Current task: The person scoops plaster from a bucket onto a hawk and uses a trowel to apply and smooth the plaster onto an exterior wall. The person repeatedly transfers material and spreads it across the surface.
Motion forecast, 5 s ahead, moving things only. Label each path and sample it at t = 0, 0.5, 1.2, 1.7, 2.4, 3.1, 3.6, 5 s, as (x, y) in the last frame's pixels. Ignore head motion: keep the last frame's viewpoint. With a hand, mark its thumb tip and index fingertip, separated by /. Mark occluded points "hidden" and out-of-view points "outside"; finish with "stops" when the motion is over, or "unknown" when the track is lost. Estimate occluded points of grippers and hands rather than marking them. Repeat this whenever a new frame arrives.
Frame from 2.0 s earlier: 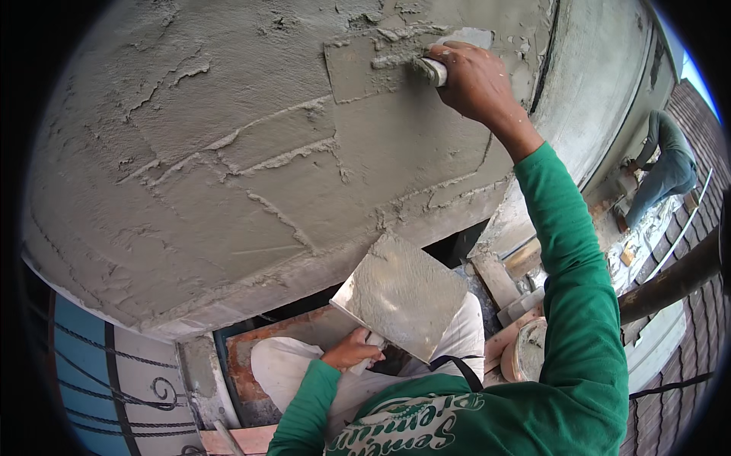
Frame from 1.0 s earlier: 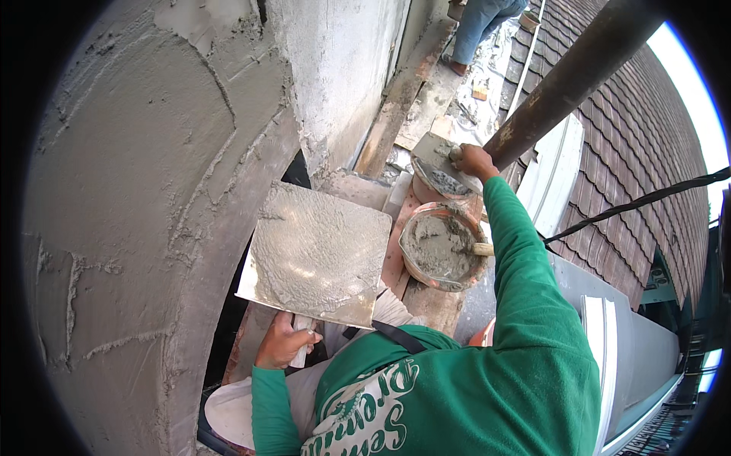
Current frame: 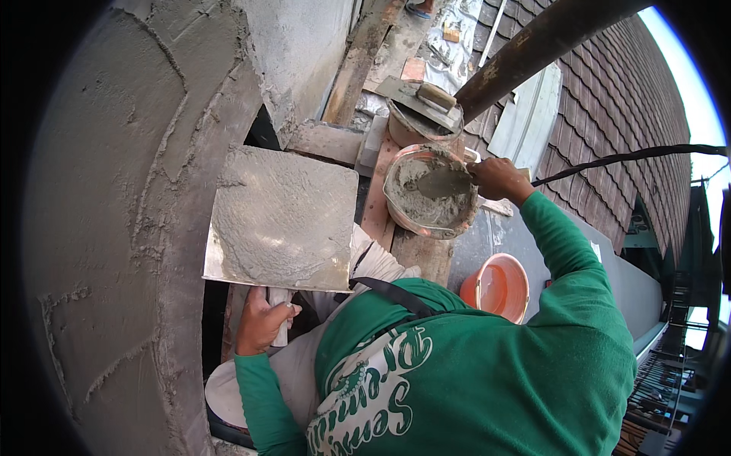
square metal plastering hawk: (283, 220) (290, 216) (322, 202) (323, 204) stops
wooden-handled bucket trowel: (459, 179) (464, 161) (464, 195) (466, 152) (442, 153) (426, 175) (440, 188) (433, 212)
orange bucket of plaster: (429, 192) (429, 192) (429, 192) (429, 192) (429, 192) (429, 192) (429, 192) (421, 179)
left hand: (293, 306)/(282, 277) (302, 302)/(294, 278) (335, 266)/(328, 247) stops
right hand: (485, 183)/(476, 173) (475, 163)/(478, 159) (471, 197)/(480, 195) (481, 165)/(487, 164) (470, 170)/(470, 166) (462, 170)/(455, 165) (458, 189)/(463, 186) (444, 201)/(448, 212)

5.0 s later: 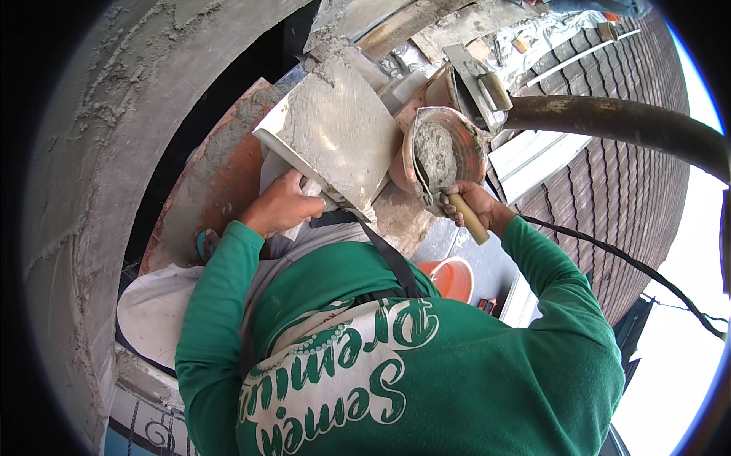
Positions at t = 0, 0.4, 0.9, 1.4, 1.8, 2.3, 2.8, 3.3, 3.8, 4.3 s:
wooden-handled bucket trowel: (443, 198) (458, 189) (449, 154) (458, 190) (463, 145) (454, 188) (450, 169) (452, 179) (435, 212) (432, 191)
orange bucket of plaster: (441, 157) (443, 161) (442, 157) (430, 180) (433, 182) (430, 184) (435, 179) stops
right hand: (449, 190)/(449, 203) (483, 201)/(478, 213) (462, 167)/(467, 165) (470, 201)/(475, 195) (476, 174)/(476, 166) (472, 213)/(475, 210) (449, 193)/(453, 193) (458, 200)/(461, 197) (427, 213)/(431, 222) (444, 200)/(440, 214)

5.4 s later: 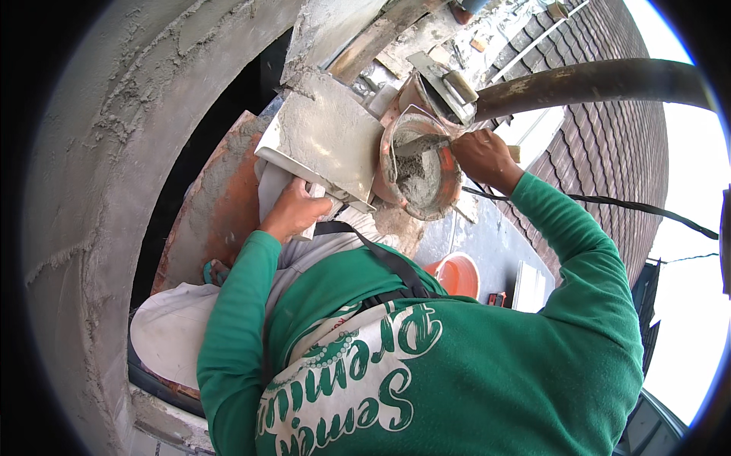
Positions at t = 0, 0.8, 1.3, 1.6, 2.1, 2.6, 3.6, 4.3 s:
wooden-handled bucket trowel: (436, 142) (427, 170) (420, 154) (434, 150) (423, 149) (429, 150) (442, 202) (448, 184)
right hand: (461, 161)/(462, 157) (446, 183)/(450, 180) (432, 171)/(434, 168) (448, 169)/(450, 165) (434, 165)/(435, 163) (447, 169)/(449, 168) (437, 206)/(445, 211) (468, 188)/(471, 207)

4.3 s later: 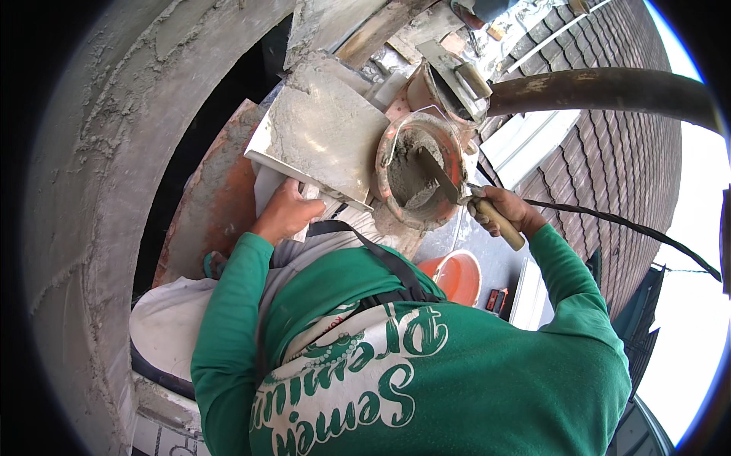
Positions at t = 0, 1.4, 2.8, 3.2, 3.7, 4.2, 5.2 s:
square metal plastering hawk: (320, 133) (320, 132) (328, 127) (310, 123) (292, 150) (291, 143) (300, 65)
rectangular finishing trowel: (457, 80) (457, 80) (457, 80) (457, 80) (449, 74) (477, 58) (397, 130)
wooden-handled bucket trowel: (452, 187) (425, 208) (472, 108) (436, 187) (440, 193) stops
left hand: (320, 203)/(314, 180) (321, 203)/(314, 177) (317, 218)/(319, 187) (301, 221)/(302, 191) (286, 248)/(284, 214) (285, 242)/(282, 207) (297, 190)/(296, 150)
right hand: (474, 191)/(475, 211) (420, 202)/(429, 204) (468, 175)/(479, 160) (453, 163)/(464, 159) (468, 82)/(477, 73) (493, 75)/(497, 71) (430, 188)/(421, 151)

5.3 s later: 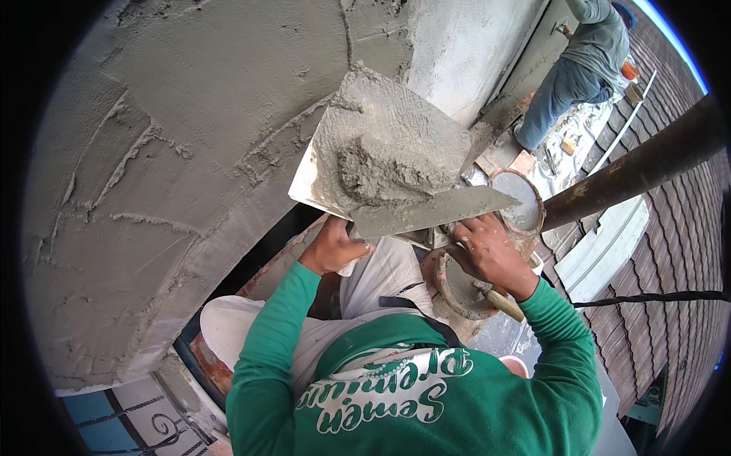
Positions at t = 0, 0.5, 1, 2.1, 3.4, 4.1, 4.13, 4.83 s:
square metal plastering hawk: (383, 154) (363, 113) (334, 156) (328, 157) (294, 223) (286, 239) stops
rectangular finishing trowel: (434, 212) (407, 159) (383, 45) outside (428, 38) outside outside (313, 15)
left hand: (369, 242)/(372, 211) (351, 218)/(350, 186) (321, 234)/(320, 204) (310, 241)/(317, 211) (292, 303)/(286, 271) (287, 312)/(281, 291) stops
right hand: (456, 251)/(449, 226) (427, 182)/(418, 165) (402, 78)/(397, 58) outside (435, 37)/(430, 43) outside outside (323, 3)/(320, 15)

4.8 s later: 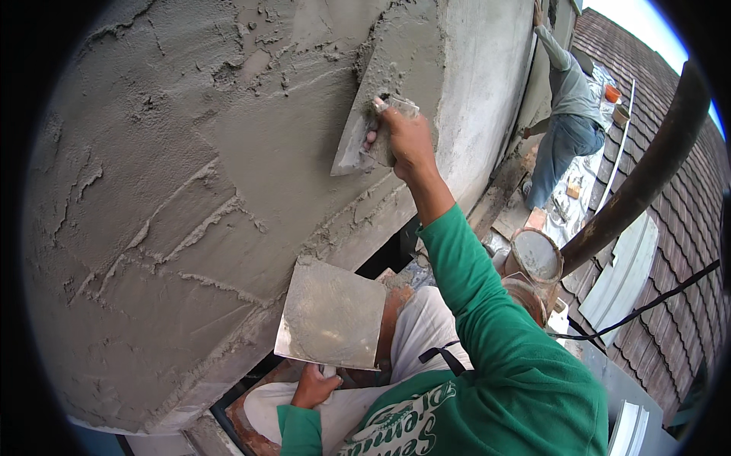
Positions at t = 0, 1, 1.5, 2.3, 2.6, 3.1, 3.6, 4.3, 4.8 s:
square metal plastering hawk: (332, 315) (334, 332) (387, 299) (458, 271) (459, 276) (463, 277) (464, 276) (427, 260) (452, 294)
rectangular finishing trowel: (365, 112) (487, 205) (534, 255) stops
wooden-handled bucket trowel: (520, 331) (520, 331) (520, 331) (536, 289) (520, 303) (521, 339) (514, 333) (520, 327) (512, 282)
left hand: (338, 379)/(330, 360) (332, 391)/(328, 375) (371, 365)/(373, 350) (470, 314)/(473, 304) (471, 319)/(475, 306) (475, 326)/(478, 316) (474, 325)/(478, 314) (434, 315)/(430, 300) (451, 341)/(452, 326)
right hand: (377, 103)/(374, 113) (496, 217)/(510, 204) (542, 251)/(550, 244) (544, 306)/(547, 304) (528, 319)/(528, 315) (525, 341)/(530, 339) (517, 341)/(524, 339) (532, 341)/(537, 345) (530, 310)/(533, 302)

